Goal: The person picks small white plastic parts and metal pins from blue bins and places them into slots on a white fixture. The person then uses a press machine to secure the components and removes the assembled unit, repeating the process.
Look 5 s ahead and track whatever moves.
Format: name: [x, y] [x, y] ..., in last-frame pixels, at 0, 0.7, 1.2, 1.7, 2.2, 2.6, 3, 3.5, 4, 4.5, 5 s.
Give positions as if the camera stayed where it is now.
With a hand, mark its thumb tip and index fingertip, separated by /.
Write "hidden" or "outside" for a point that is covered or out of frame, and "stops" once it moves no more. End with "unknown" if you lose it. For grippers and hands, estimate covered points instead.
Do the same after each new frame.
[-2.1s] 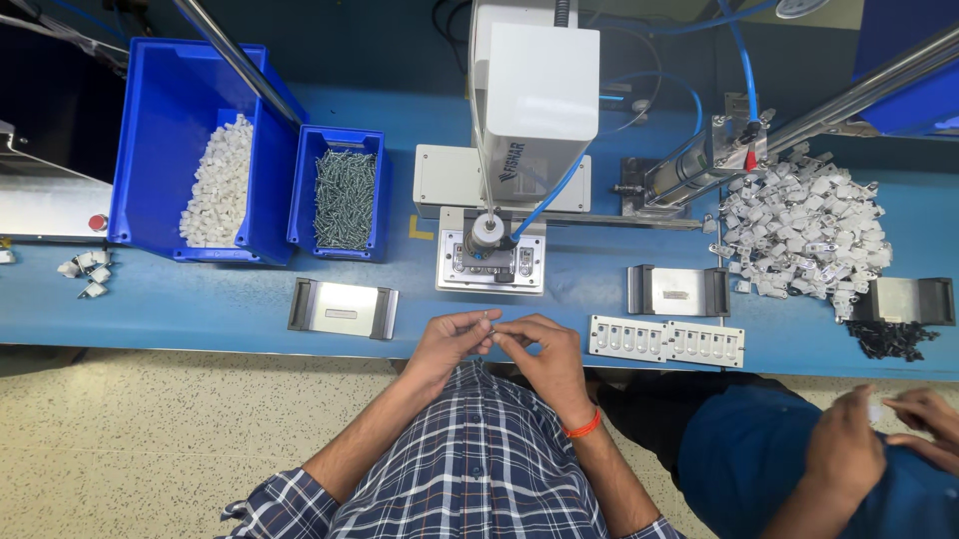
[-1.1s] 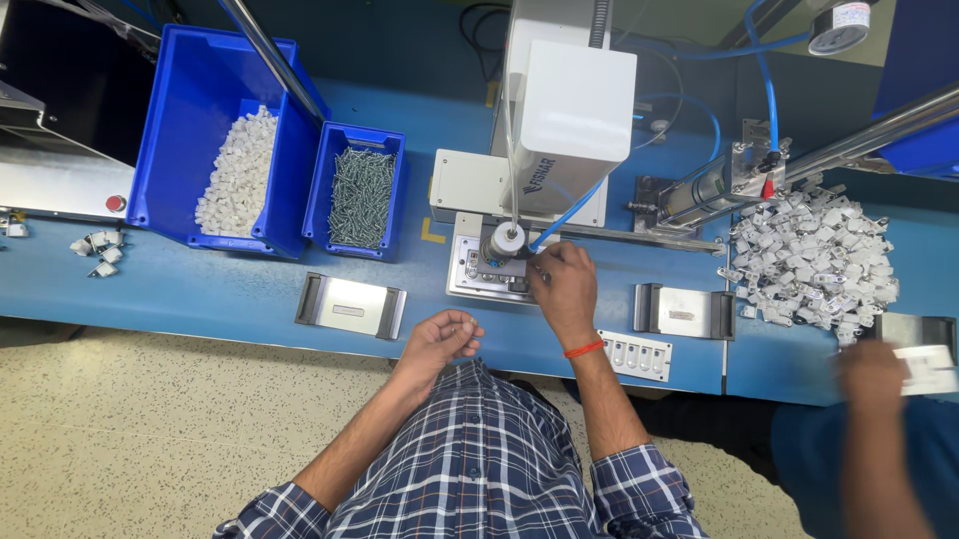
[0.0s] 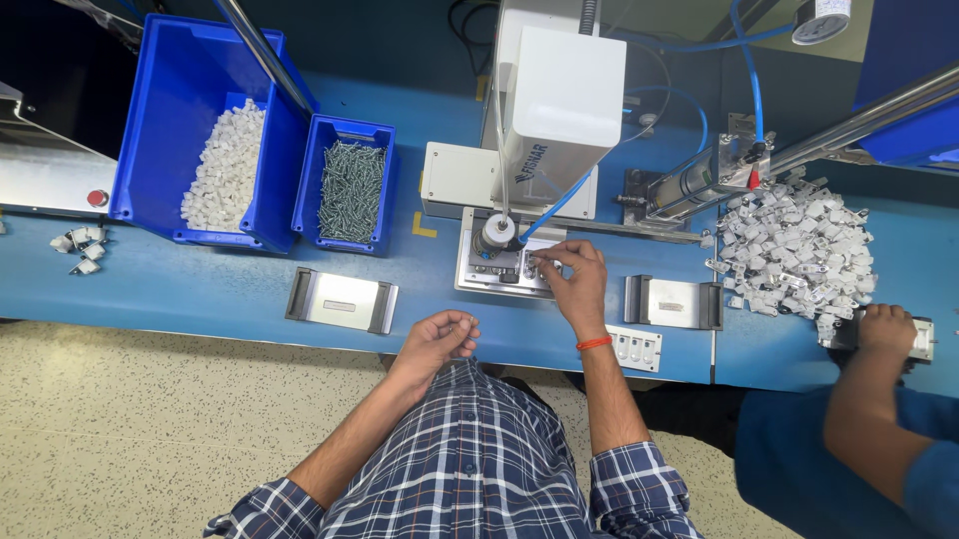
white five-slot fixture plate: [505, 262] [505, 262] [505, 262] [505, 262] [505, 262] [505, 262] [505, 262] [505, 262] [505, 262] [505, 262] [372, 270]
bunch of metal pins: [458, 329] [476, 329] [429, 325] [401, 333] [403, 321] [417, 302] [411, 291] [383, 309] [402, 298] hidden hidden
left hand: [467, 322]/[477, 325] [481, 327]/[491, 330] [433, 312]/[451, 321] [407, 326]/[415, 322] [409, 316]/[420, 316] [421, 304]/[433, 306] [417, 294]/[429, 286] [392, 311]/[398, 285] [407, 301]/[413, 261] [362, 292]/[360, 268] [291, 291]/[290, 271]
right hand: [539, 264]/[539, 254] [499, 332]/[500, 313] [483, 281]/[485, 271] [462, 266]/[464, 257] [458, 268]/[460, 258] [427, 302]/[426, 286] [440, 277]/[440, 267] [433, 272]/[436, 254] [408, 300]/[405, 287] [420, 263]/[422, 257] [438, 302]/[436, 243]

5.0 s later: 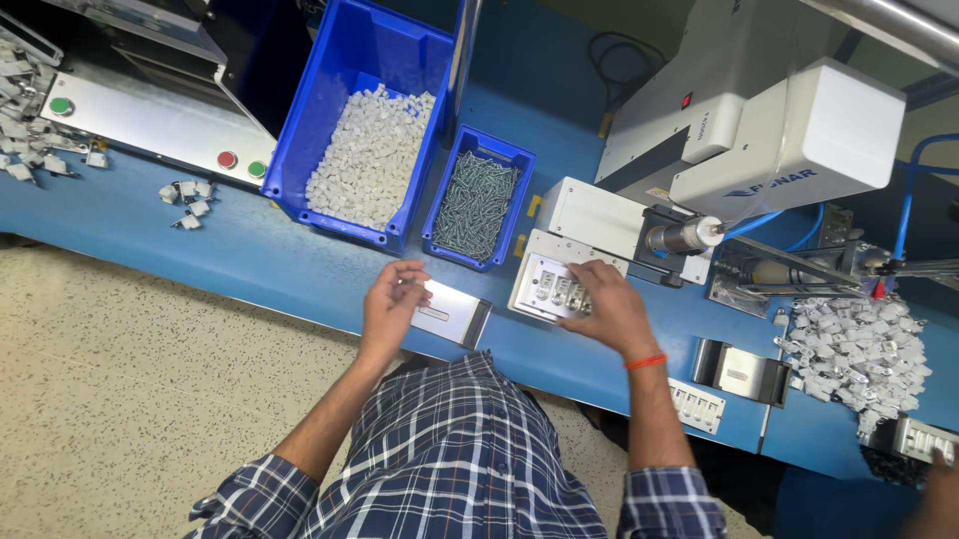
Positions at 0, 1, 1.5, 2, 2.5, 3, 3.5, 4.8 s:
white five-slot fixture plate: [566, 293] [433, 306] stops
handful of small white plastic parts: hidden [364, 187] [362, 184] [366, 176] [442, 299] [418, 317] [404, 330] [439, 328]
left hand: [421, 284]/[422, 263] [385, 198]/[376, 185] [361, 161]/[373, 166] [359, 160]/[369, 168] [440, 300]/[446, 304] [419, 312]/[429, 311] [413, 335]/[415, 328] [446, 337]/[443, 325]
right hand: [561, 326]/[570, 269] [431, 331]/[438, 285] [430, 328]/[445, 291] [443, 321]/[451, 300] [443, 307]/[449, 301] [479, 328]/[479, 319] [476, 323]/[478, 319] [460, 330]/[460, 324]

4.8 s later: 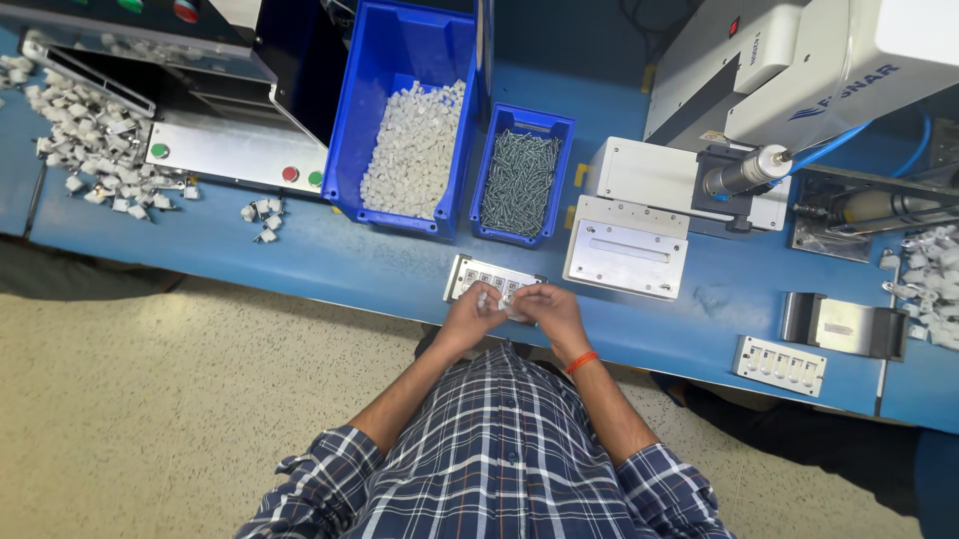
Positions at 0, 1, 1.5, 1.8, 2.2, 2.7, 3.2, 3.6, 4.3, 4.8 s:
handful of small white plastic parts: [496, 302] [445, 313] [461, 309] [461, 315] [456, 308] [457, 298] [468, 298] hidden hidden hidden
left hand: [503, 310]/[500, 299] [465, 290]/[480, 283] [476, 295]/[487, 294] [464, 308]/[477, 302] [458, 300]/[472, 294] [455, 294]/[473, 283] [469, 294]/[484, 285] [453, 300]/[463, 294] [449, 288]/[456, 286] [454, 288]/[462, 283]
right hand: [517, 302]/[516, 296] [504, 289]/[509, 276] [488, 292]/[492, 282] [511, 287]/[513, 279] [507, 286]/[512, 280] [503, 282]/[507, 271] [481, 292]/[481, 281] [495, 285]/[499, 279] [498, 281]/[501, 276] [488, 280]/[494, 269]

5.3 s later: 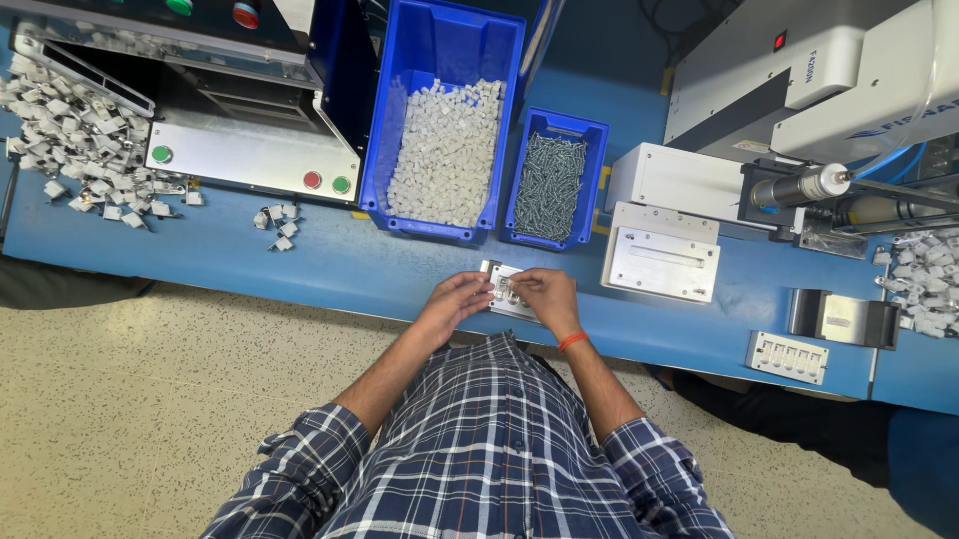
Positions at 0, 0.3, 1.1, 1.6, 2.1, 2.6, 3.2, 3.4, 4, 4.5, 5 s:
white five-slot fixture plate: [515, 293] [515, 293] [515, 293] [515, 293] [515, 293] [515, 293] [515, 293] [515, 293] [505, 299] [655, 324] [846, 354]
handful of assembled white switch units: hidden hidden hidden [522, 275] [535, 289] [484, 285] [346, 260] [191, 234] hidden hidden hidden
left hand: [477, 282]/[485, 280] [456, 286]/[465, 284] [482, 294]/[485, 279] [504, 279]/[503, 267] [524, 299]/[528, 282] [472, 271]/[491, 270] [331, 253]/[339, 244] [163, 228]/[166, 218] [42, 193]/[30, 182] [416, 301]/[405, 304] [430, 331]/[420, 330]
right hand: [511, 286]/[512, 278] [508, 283]/[509, 277] [509, 284]/[510, 278] [547, 288]/[551, 270] [560, 299]/[560, 284] [552, 301]/[560, 287] [372, 289]/[358, 256] [426, 288]/[420, 266] [493, 318]/[500, 277] [631, 336]/[645, 296] [828, 360]/[827, 327]

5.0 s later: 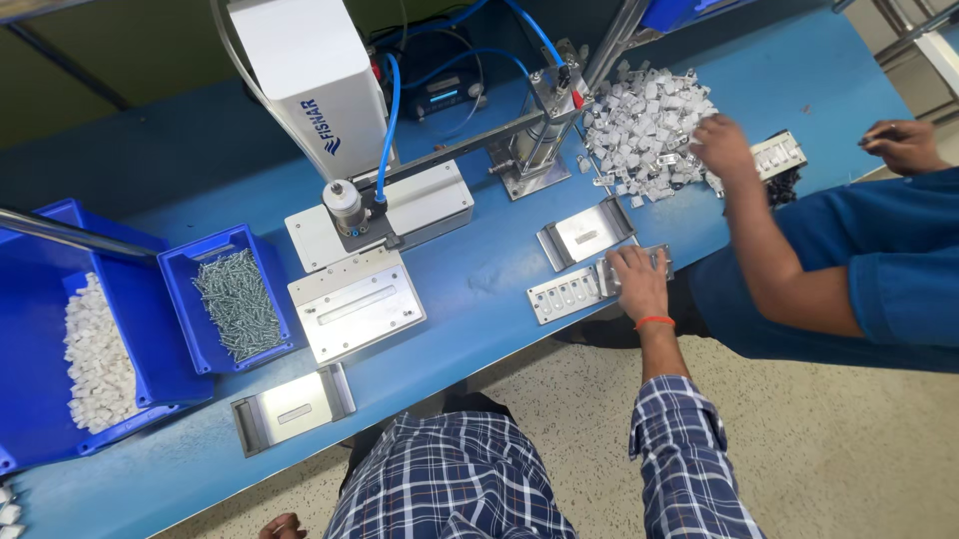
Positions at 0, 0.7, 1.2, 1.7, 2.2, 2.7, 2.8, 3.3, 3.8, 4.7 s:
bunch of metal pins: hidden hidden hidden hidden [249, 307] [250, 326] [247, 326] [232, 323] [246, 316] [250, 311]
left hand: [295, 494]/[285, 500] [308, 479]/[294, 479] [306, 445]/[300, 440] [268, 378]/[257, 372] [268, 311]/[257, 299] [234, 308]/[238, 306] [230, 312]/[232, 309] [207, 310]/[222, 300] [268, 314]/[263, 306] [262, 307]/[257, 299]
right hand: [629, 281]/[609, 256] [620, 278]/[607, 246] [465, 352]/[465, 342] [430, 359]/[427, 356] [430, 362]/[427, 356] [426, 361]/[423, 355] [427, 361]/[424, 354] [426, 359]/[422, 353] [431, 368]/[425, 356] [546, 266]/[551, 239]

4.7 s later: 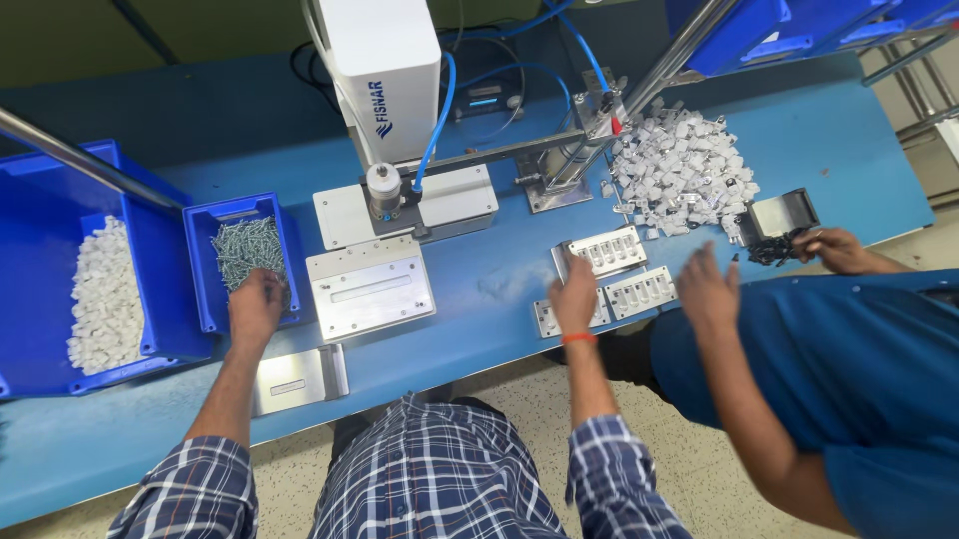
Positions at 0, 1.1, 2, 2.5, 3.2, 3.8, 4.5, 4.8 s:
white five-slot fixture plate: [605, 253] [431, 303] [362, 301] stops
bunch of metal pins: [265, 287] [267, 308] [316, 410] [343, 407] [326, 415] [346, 400] [372, 394] [366, 391]
left hand: [277, 285]/[273, 277] [281, 297]/[279, 296] [312, 395]/[316, 387] [341, 396]/[345, 382] [314, 399]/[324, 390] [351, 389]/[357, 370] [376, 395]/[383, 377] [372, 389]/[384, 375]
right hand: [559, 278]/[567, 252] [453, 329]/[434, 275] [376, 333]/[354, 276] [381, 311]/[384, 272] [414, 120]/[407, 88] [463, 248]/[462, 244] [372, 389]/[372, 380] [377, 381]/[370, 374]

